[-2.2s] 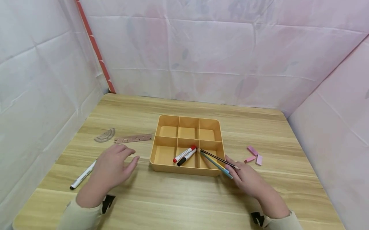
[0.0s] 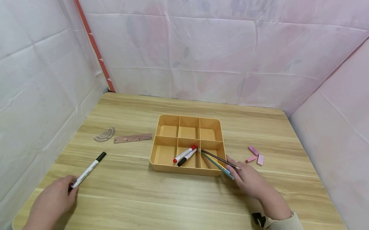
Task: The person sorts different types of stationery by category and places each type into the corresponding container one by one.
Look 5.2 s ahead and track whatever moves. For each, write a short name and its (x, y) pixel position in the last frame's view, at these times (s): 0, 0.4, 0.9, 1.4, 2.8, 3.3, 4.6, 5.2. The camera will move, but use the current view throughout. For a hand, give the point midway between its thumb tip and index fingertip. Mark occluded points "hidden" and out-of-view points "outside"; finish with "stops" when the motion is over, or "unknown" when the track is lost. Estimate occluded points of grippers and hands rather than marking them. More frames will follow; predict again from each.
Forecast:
white marker with black cap: (88, 171) (88, 169) (91, 167) (97, 163) (143, 143) (162, 140) (178, 142) (179, 147)
left hand: (78, 188) (78, 185) (80, 181) (87, 175) (132, 152) (152, 148) (171, 149) (172, 153)

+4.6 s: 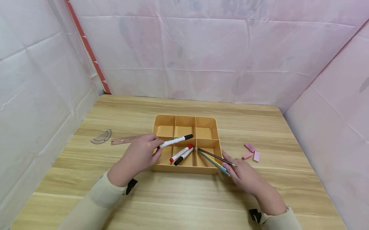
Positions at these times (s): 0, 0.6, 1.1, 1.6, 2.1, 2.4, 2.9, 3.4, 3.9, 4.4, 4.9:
white marker with black cap: (174, 141) (175, 147) (179, 148) (180, 150) stops
left hand: (167, 148) (168, 153) (173, 153) (177, 155) (176, 157) (168, 156) (145, 144) (123, 141) (119, 141) (120, 144) (120, 145)

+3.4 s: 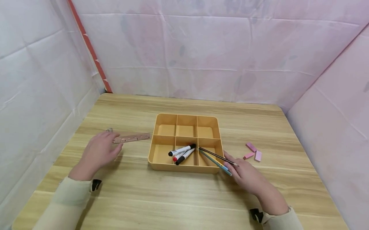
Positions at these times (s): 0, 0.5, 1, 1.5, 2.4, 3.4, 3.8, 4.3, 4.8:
left hand: (124, 140) (121, 140) (121, 143) (121, 144) (119, 144) (118, 146) (118, 146) (113, 145) (113, 144)

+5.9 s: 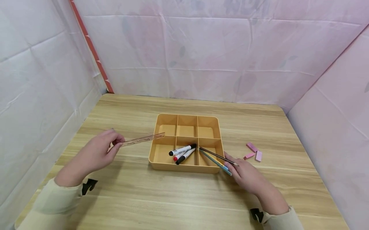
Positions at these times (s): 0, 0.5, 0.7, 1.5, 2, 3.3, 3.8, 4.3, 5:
translucent pink ruler: (142, 139) (151, 140) (154, 141) (156, 141) (158, 144) (159, 148) stops
left hand: (126, 146) (136, 146) (140, 145) (144, 145) (150, 145) (151, 147) (151, 144) (138, 143) (125, 143)

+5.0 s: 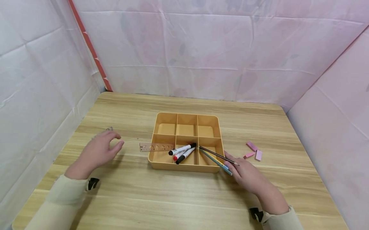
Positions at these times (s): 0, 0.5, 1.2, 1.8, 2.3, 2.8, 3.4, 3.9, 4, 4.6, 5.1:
clear plastic protractor: (108, 130) (108, 130) (108, 130) (108, 130) (106, 133) (106, 133) (105, 133) (108, 134) (110, 136) (118, 135) (128, 135)
left hand: (125, 142) (116, 138) (108, 139) (106, 138) (107, 141) (107, 137) (107, 140) (109, 142) (111, 143) (119, 140) (128, 139)

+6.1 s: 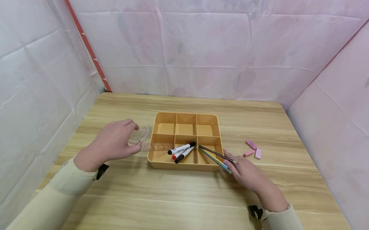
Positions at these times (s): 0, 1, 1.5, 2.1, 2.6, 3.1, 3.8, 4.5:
clear plastic protractor: (141, 135) (153, 143) (155, 146) (159, 148) (162, 149) (164, 150) (163, 154) (163, 154)
left hand: (142, 138) (152, 148) (155, 151) (159, 151) (163, 152) (166, 150) (163, 137) (136, 132)

